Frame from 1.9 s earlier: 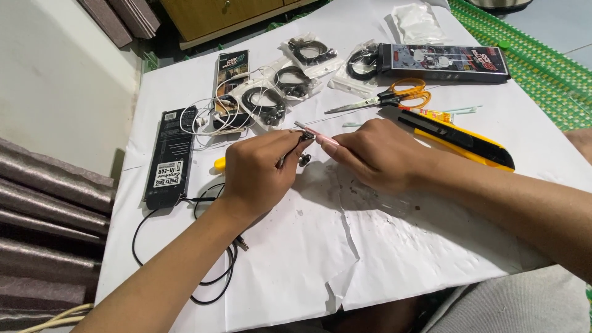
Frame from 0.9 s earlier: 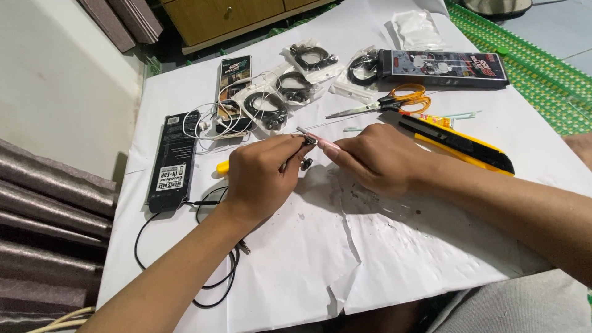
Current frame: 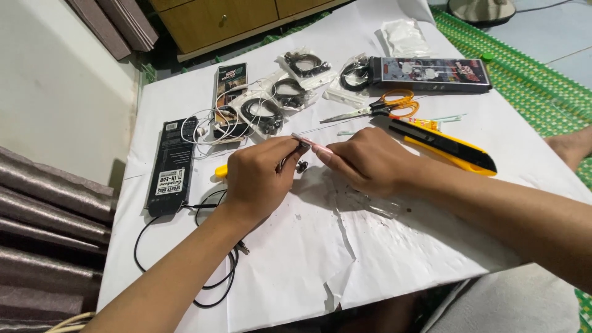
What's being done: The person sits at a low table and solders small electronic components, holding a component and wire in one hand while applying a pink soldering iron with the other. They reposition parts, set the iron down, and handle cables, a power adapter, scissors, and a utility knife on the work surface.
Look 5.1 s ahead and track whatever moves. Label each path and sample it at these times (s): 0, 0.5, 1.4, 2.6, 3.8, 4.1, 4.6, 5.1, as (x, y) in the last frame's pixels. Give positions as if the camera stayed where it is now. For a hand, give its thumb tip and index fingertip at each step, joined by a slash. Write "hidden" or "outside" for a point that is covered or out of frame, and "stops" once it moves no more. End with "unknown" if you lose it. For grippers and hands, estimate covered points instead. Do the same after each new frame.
pink-handled tool with metal tip: (319, 148) (318, 146) (319, 143) (332, 142) (343, 146) (341, 147) (333, 149) (332, 150)
left hand: (299, 151)/(303, 144) (300, 147)/(301, 142) (297, 151)/(299, 143) (297, 148)/(302, 137) (300, 153)/(304, 140) (299, 151)/(305, 140) (291, 145)/(305, 141) (287, 144)/(304, 147)
right hand: (319, 154)/(351, 175) (316, 154)/(344, 173) (323, 153)/(346, 177) (333, 139)/(347, 168) (330, 151)/(338, 151) (332, 147)/(339, 154) (329, 137)/(347, 169) (331, 134)/(348, 172)

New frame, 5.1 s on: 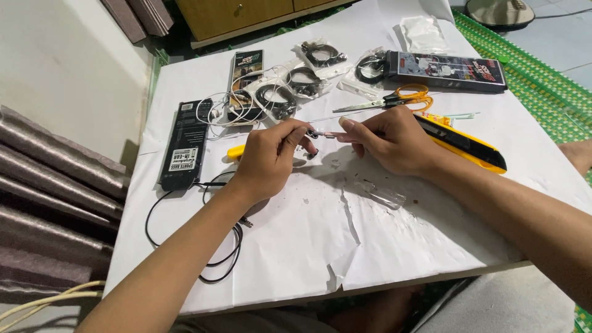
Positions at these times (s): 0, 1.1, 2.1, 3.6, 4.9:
pink-handled tool with metal tip: (344, 136) (351, 136) (347, 141) (357, 136) (351, 141)
black wired earphones: (311, 134) (314, 144) (313, 149) (314, 141) (313, 140)
left hand: (302, 128)/(317, 132) (307, 133)/(315, 145) stops
right hand: (344, 120)/(358, 159) (337, 132)/(347, 145) (338, 131)/(349, 155) (342, 138)/(349, 145) (341, 146)/(342, 137)

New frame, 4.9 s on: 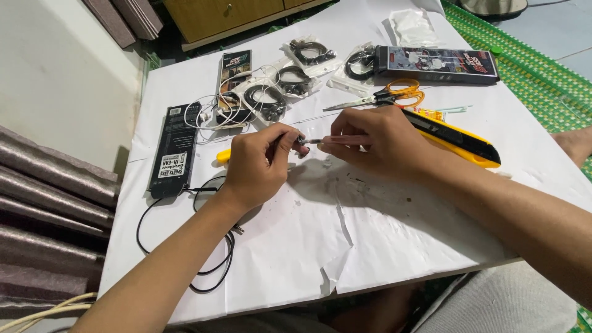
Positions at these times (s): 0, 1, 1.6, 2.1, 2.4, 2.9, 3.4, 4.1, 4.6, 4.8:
pink-handled tool with metal tip: (340, 140) (334, 143) (337, 141) (333, 142) (336, 143) (348, 120) (352, 124) (339, 128) (318, 148) (315, 145)
black wired earphones: (301, 141) (302, 144) (302, 145) (304, 146) (303, 143) (307, 148) (306, 150) (290, 133) (293, 133) (298, 134)
left hand: (293, 128)/(304, 144) (295, 130)/(307, 142) (296, 130)/(308, 141) (299, 131)/(309, 141) (298, 130)/(309, 140) (299, 141)/(309, 144) (297, 152)/(302, 146) (282, 120)/(293, 139) (290, 118)/(297, 149) (288, 121)/(300, 144)
right hand: (330, 145)/(331, 136) (330, 141)/(332, 153) (330, 139)/(329, 144) (329, 137)/(332, 151) (329, 146)/(328, 149) (343, 119)/(341, 139) (345, 123)/(343, 116) (342, 124)/(337, 122) (321, 149)/(317, 145) (322, 147)/(324, 142)

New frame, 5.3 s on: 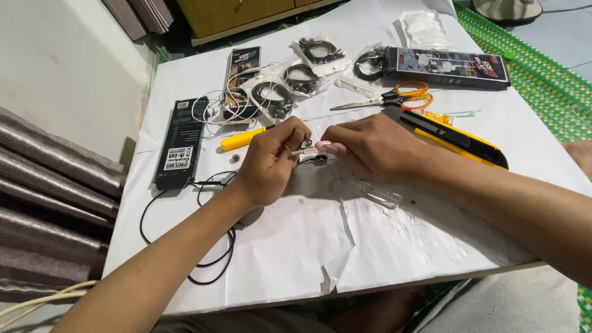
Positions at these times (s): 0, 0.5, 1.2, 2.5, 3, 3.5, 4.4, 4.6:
pink-handled tool with metal tip: (320, 149) (322, 154) (322, 154) (333, 170) stops
left hand: (296, 134)/(308, 146) (302, 141)/(315, 154) (306, 138)/(317, 155) (302, 131)/(307, 149) (306, 136)/(306, 148) (305, 136)/(303, 149) (306, 135)/(310, 144) (310, 134)/(307, 146)
right hand: (329, 142)/(331, 149) (334, 142)/(335, 150) (330, 144)/(337, 147) (348, 121)/(373, 127) outside/(518, 4) (472, 1)/outside unknown

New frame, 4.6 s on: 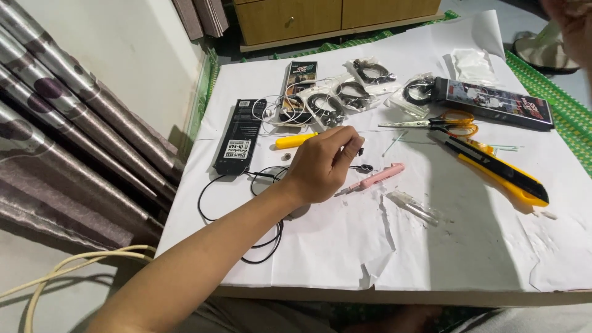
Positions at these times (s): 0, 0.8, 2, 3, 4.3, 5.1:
pink-handled tool with metal tip: (376, 179) (377, 179) (379, 165) (386, 140) (385, 139) (382, 149)
right hand: outside (395, 165)/(408, 166) (386, 150)/(404, 161) (390, 130)/(405, 145) (384, 133)/(402, 144) (378, 146)/(397, 152)

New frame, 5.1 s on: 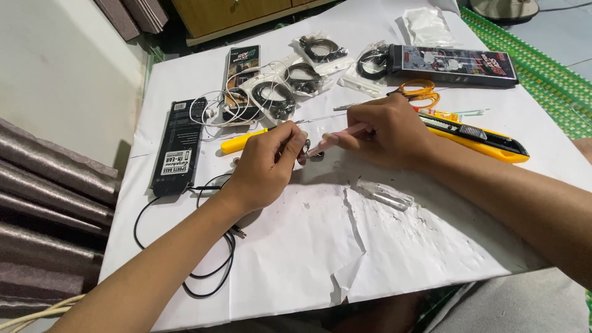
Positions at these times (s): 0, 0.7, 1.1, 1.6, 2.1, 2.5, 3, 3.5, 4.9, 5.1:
pink-handled tool with metal tip: (337, 139) (323, 151) (345, 134) (336, 140) (334, 140) (334, 140) (332, 140) (332, 136) (328, 141) (329, 141)
left hand: (302, 133)/(307, 150) (317, 164)/(312, 164) (306, 140)/(310, 153) (298, 132)/(306, 151) (301, 136)/(309, 150) (304, 140)/(311, 153) (306, 141)/(317, 155) (300, 138)/(310, 163) stops
right hand: (334, 135)/(357, 139) (318, 150)/(339, 152) (340, 128)/(359, 137) (331, 146)/(347, 142) (330, 146)/(343, 142) (329, 147)/(344, 143) (328, 148)/(342, 139) stops

